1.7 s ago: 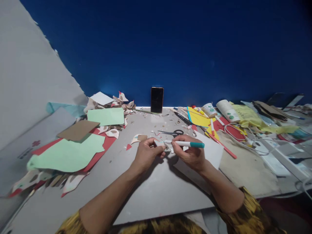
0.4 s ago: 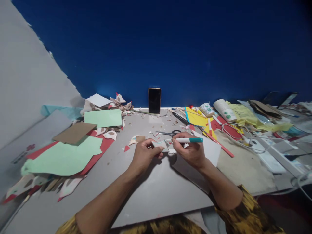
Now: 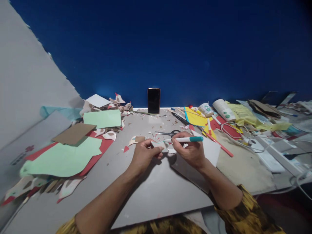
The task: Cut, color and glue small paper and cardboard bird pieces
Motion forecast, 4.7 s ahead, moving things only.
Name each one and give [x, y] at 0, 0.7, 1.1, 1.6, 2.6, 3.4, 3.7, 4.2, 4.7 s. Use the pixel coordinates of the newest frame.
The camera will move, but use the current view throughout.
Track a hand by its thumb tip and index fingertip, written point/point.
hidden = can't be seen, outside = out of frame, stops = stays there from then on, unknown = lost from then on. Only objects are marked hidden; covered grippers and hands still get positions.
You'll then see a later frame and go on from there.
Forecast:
white marker with teal cap: [185, 139] [190, 131] [178, 131] [176, 134] [176, 135] [182, 129] [179, 134] [183, 131] [181, 132]
white paper bird with red beak: [160, 146] [158, 142] [158, 138] [160, 140] [160, 138] [158, 143] [159, 144] [161, 145] [162, 147]
left hand: [164, 148]/[160, 147] [159, 143]/[155, 143] [158, 142]/[152, 137] [158, 141]/[154, 139] [162, 144]/[158, 143] [158, 143]/[155, 143] [159, 145]/[157, 145] [161, 147]/[158, 147] [162, 148]/[158, 148]
right hand: [174, 139]/[173, 140] [181, 130]/[179, 127] [171, 138]/[170, 129] [167, 139]/[169, 131] [166, 138]/[169, 132] [174, 132]/[174, 132] [170, 139]/[170, 138] [173, 134]/[173, 134] [170, 135]/[171, 136]

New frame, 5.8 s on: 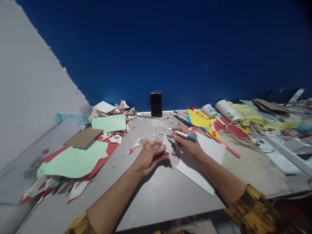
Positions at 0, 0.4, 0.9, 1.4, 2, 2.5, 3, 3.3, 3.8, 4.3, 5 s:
white marker with teal cap: [182, 134] [186, 131] [184, 142] stops
white paper bird with red beak: [168, 146] [165, 143] stops
right hand: [173, 136]/[172, 131] [180, 129]/[177, 130] [172, 144]/[172, 143] stops

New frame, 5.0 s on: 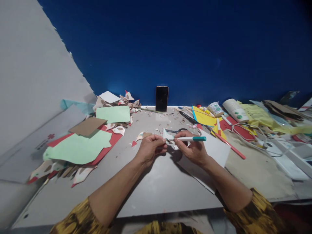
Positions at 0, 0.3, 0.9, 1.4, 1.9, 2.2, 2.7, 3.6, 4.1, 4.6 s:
white marker with teal cap: [187, 138] [187, 139] [193, 136] [188, 131] [189, 132] [190, 132] [195, 132] [190, 136] stops
left hand: [166, 140]/[163, 142] [166, 139]/[162, 141] [165, 139]/[161, 140] [172, 145]/[170, 143] [171, 145]/[170, 138] [168, 139]/[164, 138] [161, 137]/[158, 139] stops
right hand: [175, 140]/[175, 141] [176, 140]/[176, 141] [181, 135]/[180, 134] [178, 137]/[177, 127] [178, 136]/[178, 128] [178, 135]/[179, 128] [184, 130]/[180, 130] [179, 135]/[178, 136] stops

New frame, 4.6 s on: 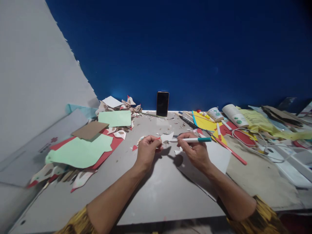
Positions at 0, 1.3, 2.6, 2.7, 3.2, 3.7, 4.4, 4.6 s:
white marker with teal cap: [190, 140] [189, 142] [190, 140] [192, 138] [195, 136] [192, 139] [192, 139] [196, 135]
right hand: [179, 140]/[178, 142] [179, 140]/[178, 142] [180, 138]/[179, 141] [181, 138]/[180, 141] [183, 135]/[183, 138] [181, 138]/[180, 139] [181, 138]/[180, 140] [185, 133]/[185, 135]

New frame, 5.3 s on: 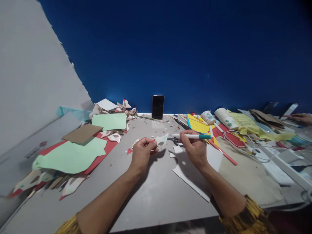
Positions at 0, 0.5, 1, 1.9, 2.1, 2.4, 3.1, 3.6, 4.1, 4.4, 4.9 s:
white marker with teal cap: [191, 136] [189, 137] [191, 137] [191, 136] [194, 135] [193, 134] [189, 137] [188, 138] [189, 137] [193, 134] [180, 144]
right hand: [181, 134]/[181, 136] [180, 135]/[179, 137] [180, 135]/[180, 137] [182, 135]/[182, 137] [182, 134]/[182, 137] [182, 134]/[182, 137] [178, 138]/[178, 140] [178, 138]/[178, 141] [178, 136]/[178, 139] [182, 132]/[182, 135] [176, 141]/[172, 137]

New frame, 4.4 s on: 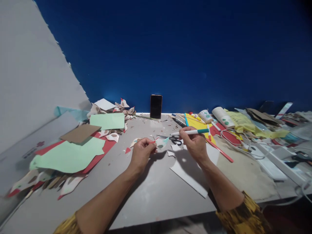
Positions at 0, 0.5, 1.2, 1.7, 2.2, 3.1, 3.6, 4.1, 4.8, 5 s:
white marker with teal cap: [190, 133] [178, 142] [178, 146] [178, 144] [180, 142] [180, 141] [180, 141] [182, 139] [185, 137] [187, 134]
right hand: [179, 131]/[179, 134] [173, 139]/[170, 135] [168, 145]/[165, 144] [169, 144]/[167, 142] [170, 143]/[168, 141] [171, 141]/[169, 140] [172, 140]/[171, 140] [173, 139]/[172, 140] [176, 136]/[175, 138] [178, 135]/[177, 136]

